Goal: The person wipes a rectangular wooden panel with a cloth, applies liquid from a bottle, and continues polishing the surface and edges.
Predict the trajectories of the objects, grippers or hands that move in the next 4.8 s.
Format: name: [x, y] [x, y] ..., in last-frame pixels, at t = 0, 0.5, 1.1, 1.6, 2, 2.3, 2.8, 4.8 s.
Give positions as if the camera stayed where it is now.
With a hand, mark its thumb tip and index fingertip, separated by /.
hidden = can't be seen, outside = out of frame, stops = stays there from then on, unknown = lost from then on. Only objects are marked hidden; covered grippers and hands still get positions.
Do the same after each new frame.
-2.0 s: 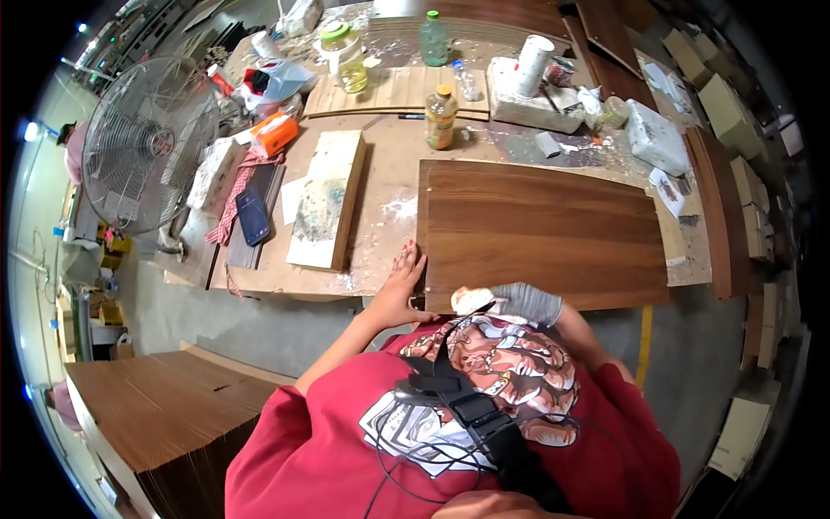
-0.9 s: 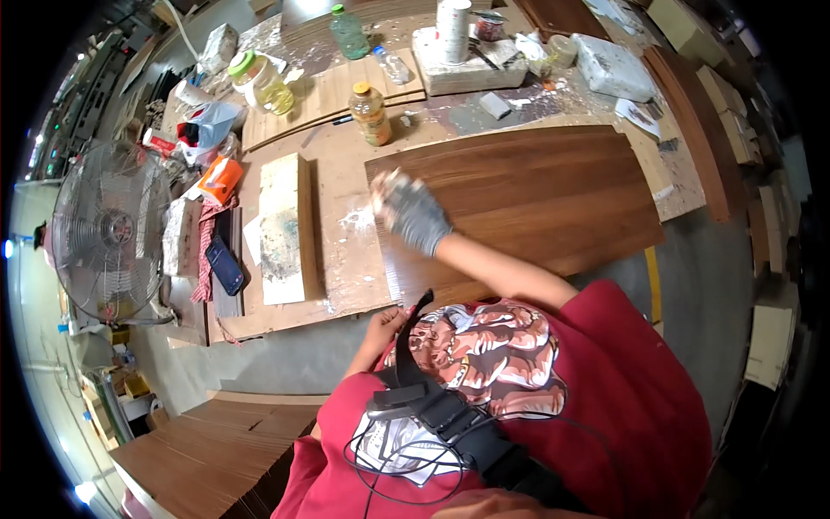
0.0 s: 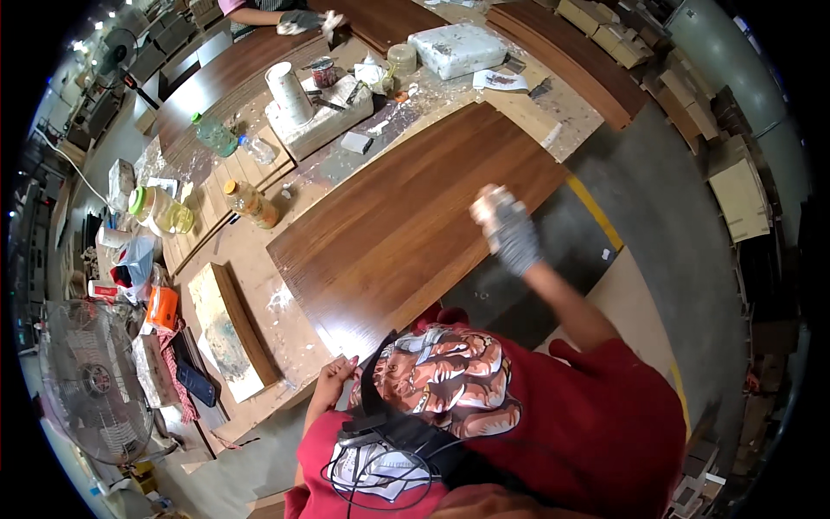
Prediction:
stained white cloth: [489, 205] [389, 231] [473, 115] [283, 249] [304, 260] [360, 341] [426, 265] [366, 185]
left hand: [353, 360]/[359, 370] [346, 345]/[354, 369] [342, 351]/[353, 375] [340, 344]/[352, 373] [331, 348]/[364, 362] [325, 350]/[367, 364] [344, 350]/[356, 371] [379, 355]/[339, 311]
right hand: [491, 223]/[488, 202] [404, 238]/[396, 218] [460, 122]/[464, 104] [295, 272]/[277, 254] [317, 284]/[298, 270] [378, 349]/[347, 343] [427, 285]/[411, 260] [363, 211]/[345, 190]

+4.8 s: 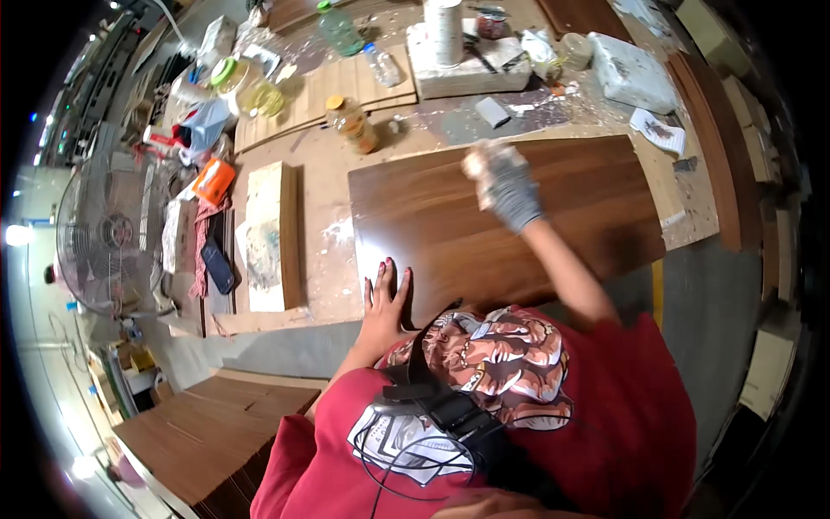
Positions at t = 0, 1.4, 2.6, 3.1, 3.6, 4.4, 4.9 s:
stained white cloth: [485, 163] [441, 272] [669, 234] [643, 180] [423, 216] [412, 223] [353, 70]
yellow-capped bottle of amber liquid: [351, 126] [351, 126] [351, 126] [351, 126] [351, 126] [351, 126] [373, 125]
left hand: [421, 326]/[405, 270] [394, 322]/[371, 274] [407, 303]/[414, 277] [412, 303]/[424, 276] [412, 262]/[398, 229] [407, 265]/[385, 239] [424, 265]/[407, 236]
right hand: [471, 187]/[463, 159] [437, 297]/[427, 266] [663, 238]/[666, 233] [655, 155]/[654, 180] [417, 253]/[402, 225] [414, 237]/[401, 213] [342, 85]/[336, 67]

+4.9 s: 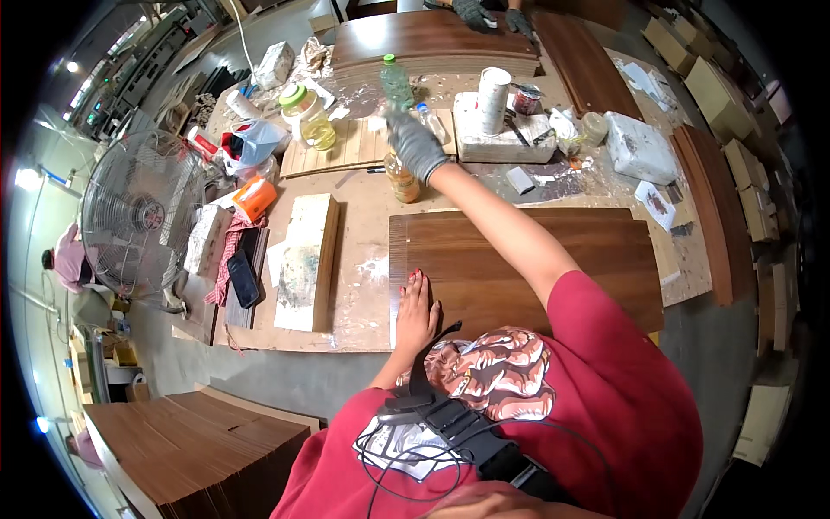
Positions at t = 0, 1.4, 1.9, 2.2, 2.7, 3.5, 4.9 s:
stained white cloth: [393, 125] [523, 224] [533, 202] [563, 177] [527, 153] [513, 163] [446, 228]
yellow-capped bottle of amber liquid: [402, 175] [498, 163] [480, 211] [504, 174] [472, 155] [470, 118] [408, 172]
left hand: [437, 302]/[423, 276] [311, 299]/[295, 282] [249, 299]/[224, 287] [391, 316]/[388, 290] [433, 317]/[433, 295] [437, 318]/[437, 295] [409, 361]/[404, 325]
right hand: [383, 136]/[378, 119] [514, 185]/[504, 191] [525, 180]/[525, 174] [557, 148]/[560, 138] [516, 130]/[515, 124] [507, 128]/[497, 129] [435, 240]/[434, 225]

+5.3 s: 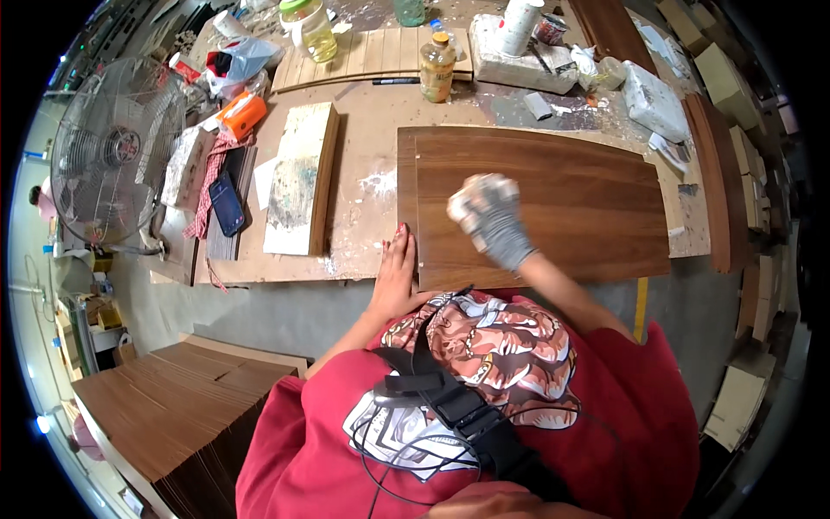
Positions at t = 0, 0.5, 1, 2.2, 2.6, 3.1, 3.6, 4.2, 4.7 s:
stained white cloth: [476, 196] [446, 258] [472, 240] [677, 252] [593, 168] [539, 154] [461, 153] [605, 193] [489, 239]
left hand: [436, 291]/[408, 233] [432, 289]/[414, 234] [436, 260]/[439, 223] [431, 265]/[439, 232] [437, 268]/[449, 236] [424, 278]/[415, 230] [425, 275]/[418, 229] [407, 267]/[413, 228] [418, 279]/[408, 220]
right hand: [472, 216]/[465, 195] [447, 268]/[442, 250] [454, 261]/[457, 237] [690, 239]/[688, 234] [574, 155]/[580, 158] [513, 157]/[519, 134] [442, 164]/[442, 140] [576, 189]/[583, 167] [476, 264]/[470, 245]

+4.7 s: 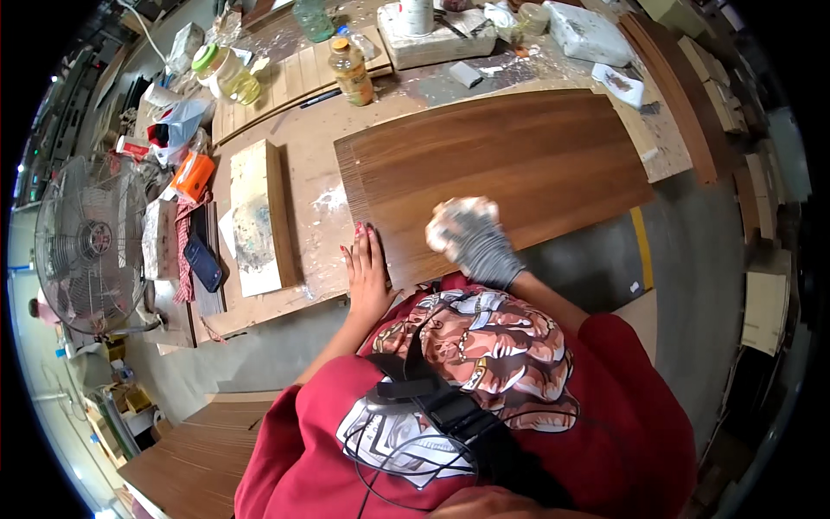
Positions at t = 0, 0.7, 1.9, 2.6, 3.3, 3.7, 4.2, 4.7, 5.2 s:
dark brown wooden panel: [506, 179] [506, 179] [506, 179] [506, 179] [506, 179] [506, 179] [504, 181] [507, 170] [486, 163]
stained white cloth: [458, 221] [550, 202] [570, 105] [397, 193] [417, 241] [538, 199] [650, 191] [671, 171] [694, 135]
left hand: [401, 282]/[371, 230] [425, 273]/[411, 213] [420, 272]/[419, 235] [404, 283]/[406, 248] [396, 287]/[372, 249] [384, 279]/[399, 239] [387, 275]/[401, 248] [378, 273]/[395, 242] [360, 263]/[350, 245]
right hand: [453, 250]/[441, 233] [536, 209]/[544, 184] [574, 111]/[574, 99] [398, 218]/[379, 196] [416, 254]/[405, 230] [519, 214]/[523, 186] [644, 169]/[644, 168] [666, 152]/[665, 156] [687, 131]/[690, 138]

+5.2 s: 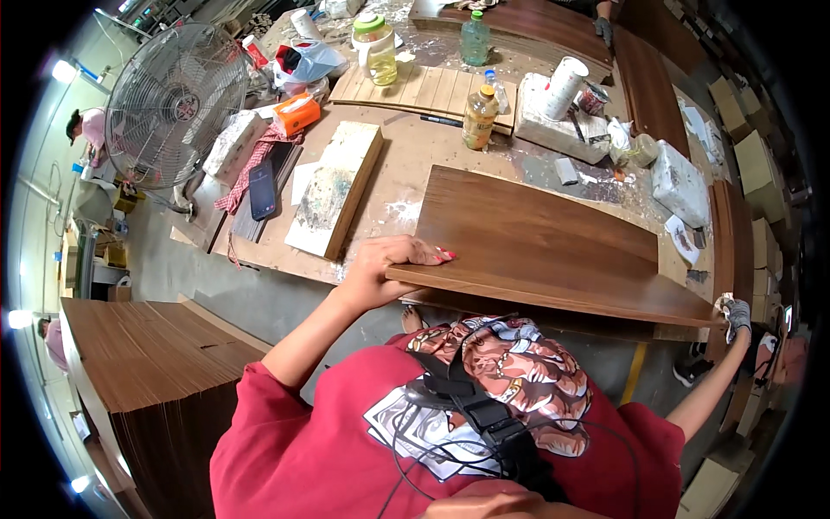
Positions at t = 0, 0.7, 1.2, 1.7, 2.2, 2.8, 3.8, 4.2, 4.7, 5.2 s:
dark brown wooden panel: [551, 253] [572, 266] [556, 264] [548, 268] [549, 274] [546, 272] [532, 265] stops
stained white cloth: [724, 308] [742, 305] [677, 317] [661, 323] [655, 323] [652, 314] [665, 290] [626, 255] [624, 248] [617, 233]
left hand: [426, 278]/[428, 261] [429, 238]/[422, 224] [425, 250]/[421, 241] [420, 256]/[403, 270] [410, 267]/[378, 283] [410, 263]/[372, 284] [425, 267]/[389, 288] [364, 256]/[363, 267] [257, 205]/[239, 178] [405, 290]/[386, 258]
right hand: [720, 302]/[720, 309] [742, 287]/[733, 285] [692, 312]/[685, 306] [674, 310]/[667, 306] [669, 308]/[662, 308] [658, 301]/[659, 305] [676, 276]/[676, 272] [625, 243]/[629, 239] [619, 240]/[625, 234] [616, 227]/[619, 218]

